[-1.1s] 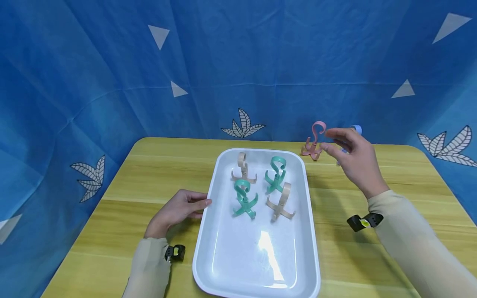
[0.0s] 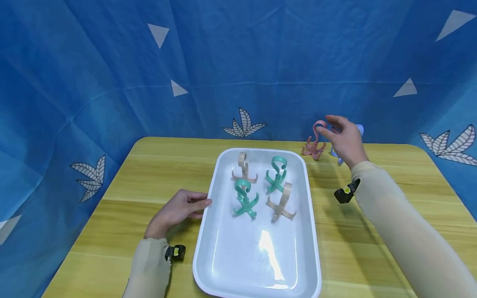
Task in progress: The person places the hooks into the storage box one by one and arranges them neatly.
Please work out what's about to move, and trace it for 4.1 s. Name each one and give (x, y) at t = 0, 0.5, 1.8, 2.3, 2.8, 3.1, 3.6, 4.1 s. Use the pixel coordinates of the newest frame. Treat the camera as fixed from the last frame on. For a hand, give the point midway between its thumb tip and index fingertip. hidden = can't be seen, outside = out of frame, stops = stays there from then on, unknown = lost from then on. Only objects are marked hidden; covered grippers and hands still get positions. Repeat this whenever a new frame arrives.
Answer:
pink plastic hook: (315, 142) (315, 142) (320, 143) (324, 145) (331, 149) (336, 153) (337, 160) (341, 168)
right hand: (323, 121) (323, 123) (325, 122) (330, 124) (338, 129) (342, 134) (346, 141) (348, 149)

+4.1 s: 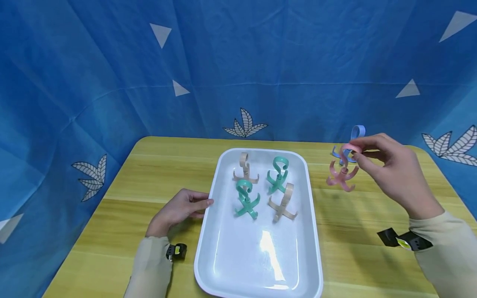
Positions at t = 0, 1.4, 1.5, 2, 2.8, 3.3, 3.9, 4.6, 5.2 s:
pink plastic hook: (344, 169) (332, 190) (331, 195) (314, 216) (284, 230) (261, 236) (250, 235) (245, 234) (245, 234)
right hand: (350, 150) (342, 176) (339, 179) (322, 203) (286, 223) (259, 229) (245, 226) (249, 223) (272, 203)

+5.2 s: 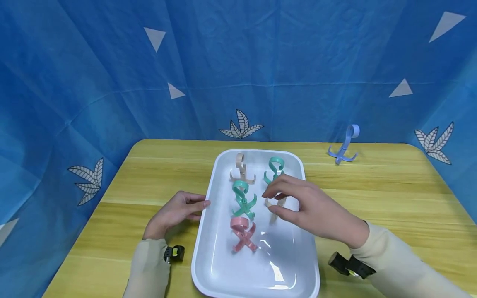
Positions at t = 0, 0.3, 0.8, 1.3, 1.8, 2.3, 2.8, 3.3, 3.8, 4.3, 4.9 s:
right hand: (268, 204) (280, 194) (305, 176) (334, 152) (348, 141) (354, 134) (354, 130) (355, 128) (356, 125) (352, 126) (350, 130)

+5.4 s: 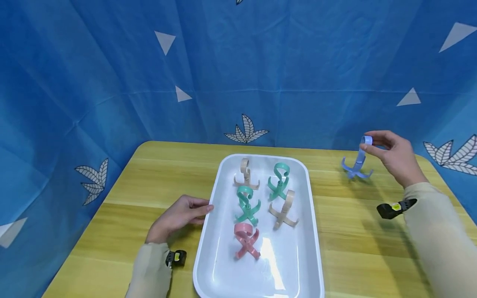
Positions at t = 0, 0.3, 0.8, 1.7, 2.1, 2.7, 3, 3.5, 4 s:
blue plastic hook: (360, 160) (362, 163) (356, 169) (355, 180) (348, 191) (323, 215) (310, 224) (292, 241) (290, 247)
right hand: (362, 139) (363, 143) (361, 151) (359, 166) (352, 180) (327, 206) (313, 218) (294, 236) (287, 242)

